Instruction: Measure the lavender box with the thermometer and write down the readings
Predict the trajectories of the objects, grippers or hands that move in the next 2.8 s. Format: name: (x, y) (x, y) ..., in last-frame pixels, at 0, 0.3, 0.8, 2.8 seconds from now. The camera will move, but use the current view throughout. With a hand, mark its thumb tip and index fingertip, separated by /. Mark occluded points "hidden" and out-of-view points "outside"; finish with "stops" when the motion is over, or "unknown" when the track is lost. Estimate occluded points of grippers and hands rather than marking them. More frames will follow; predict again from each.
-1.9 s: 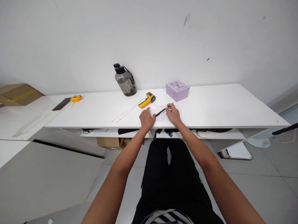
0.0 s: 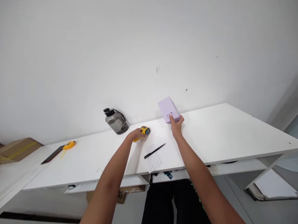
yellow infrared thermometer: (143, 132) (147, 113) (150, 119) (151, 123)
left hand: (147, 137)/(143, 134) (152, 113)/(153, 112) (152, 120)/(155, 118) (153, 122)/(156, 122)
right hand: (171, 116)/(180, 115) (177, 114)/(174, 115) (172, 116)/(170, 115) unknown

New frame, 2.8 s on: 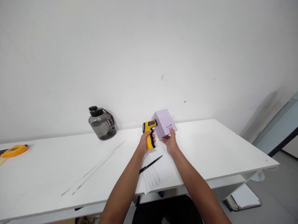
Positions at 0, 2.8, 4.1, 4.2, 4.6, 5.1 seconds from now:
yellow infrared thermometer: (149, 131) (150, 132) (150, 132) (152, 132) (146, 136) (146, 137)
left hand: (152, 130)/(154, 130) (151, 131)/(155, 130) (156, 132)/(153, 134) (157, 134)/(151, 136) (153, 138)/(146, 139) (153, 141)/(146, 140)

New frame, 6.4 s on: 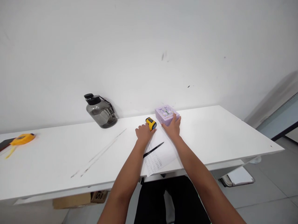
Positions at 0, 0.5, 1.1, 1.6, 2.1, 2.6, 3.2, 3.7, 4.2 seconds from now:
black pen: (154, 149) (154, 149) (154, 149) (165, 153) (171, 151) (172, 149) (169, 152) stops
left hand: (156, 129)/(148, 127) (156, 129)/(149, 126) (155, 126)/(149, 123) (157, 126)/(152, 123) stops
right hand: (162, 124)/(174, 114) (162, 124)/(174, 114) (157, 135)/(155, 128) (175, 154)/(173, 155) (167, 143)/(159, 150) (160, 148)/(170, 157) (157, 154)/(168, 160) (158, 152)/(169, 159) (159, 152)/(169, 159)

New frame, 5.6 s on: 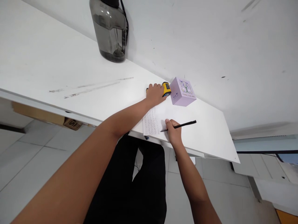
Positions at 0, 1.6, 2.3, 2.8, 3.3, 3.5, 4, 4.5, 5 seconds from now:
yellow infrared thermometer: (166, 90) (134, 90) (135, 90) (133, 91) (149, 84) (154, 84) (152, 91) stops
black pen: (179, 126) (172, 121) (163, 109) (155, 112) stops
left hand: (167, 96)/(163, 90) (136, 99)/(130, 90) (136, 98)/(130, 90) (136, 98)/(129, 89) (150, 90)/(144, 83) (153, 91)/(149, 82) (151, 97)/(148, 89) stops
right hand: (166, 120)/(170, 131) (168, 115)/(164, 119) (165, 117)/(169, 109) (161, 116)/(169, 108) (175, 98)/(192, 93) (173, 97)/(193, 92) (180, 99)/(190, 97) (173, 94)/(178, 90) (179, 100)/(190, 95)

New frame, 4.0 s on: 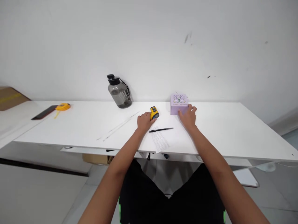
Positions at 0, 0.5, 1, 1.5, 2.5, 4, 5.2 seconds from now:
lavender box: (179, 104) (178, 103) (185, 102) (189, 100) (180, 104) stops
yellow infrared thermometer: (154, 114) (152, 114) (152, 113) (165, 105) (167, 112) stops
left hand: (155, 119)/(151, 114) (154, 118)/(150, 114) (154, 117)/(150, 113) (161, 102)/(166, 106) (170, 111)/(170, 110) (171, 114)/(171, 113) (171, 113)/(171, 113)
right hand: (178, 111)/(188, 104) (170, 109)/(175, 103) (179, 111)/(187, 103) (202, 103)/(193, 101) (190, 106)/(187, 108) stops

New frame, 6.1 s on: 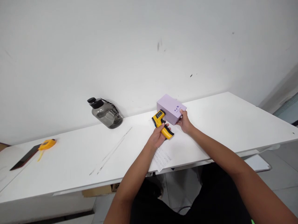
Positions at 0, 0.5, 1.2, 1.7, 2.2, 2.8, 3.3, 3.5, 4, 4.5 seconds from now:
lavender box: (171, 109) (171, 109) (172, 109) (171, 108) (172, 108) (172, 108) (178, 106) (178, 108) stops
yellow infrared thermometer: (161, 123) (161, 122) (161, 122) (161, 123) (162, 123) (161, 123) (145, 119) (142, 119) (143, 121) (141, 126)
black pen: (160, 142) (160, 142) (160, 142) (160, 142) (160, 142) (160, 142) (160, 142) (160, 142) (160, 142) (169, 137)
left hand: (165, 122)/(166, 122) (166, 123)/(165, 122) (166, 123)/(165, 121) (166, 123)/(166, 122) (166, 123)/(166, 121) (166, 123)/(166, 121) (143, 114)/(149, 117) (147, 116)/(146, 119) (149, 123)/(141, 122) (153, 119)/(149, 117)
right hand: (181, 109)/(179, 110) (181, 109)/(179, 110) (181, 109)/(180, 110) (181, 108)/(180, 110) (181, 108)/(179, 109) (181, 108)/(179, 109) (183, 107)/(188, 104) (179, 113)/(186, 104) (167, 131)/(164, 123) (183, 137)/(184, 138)

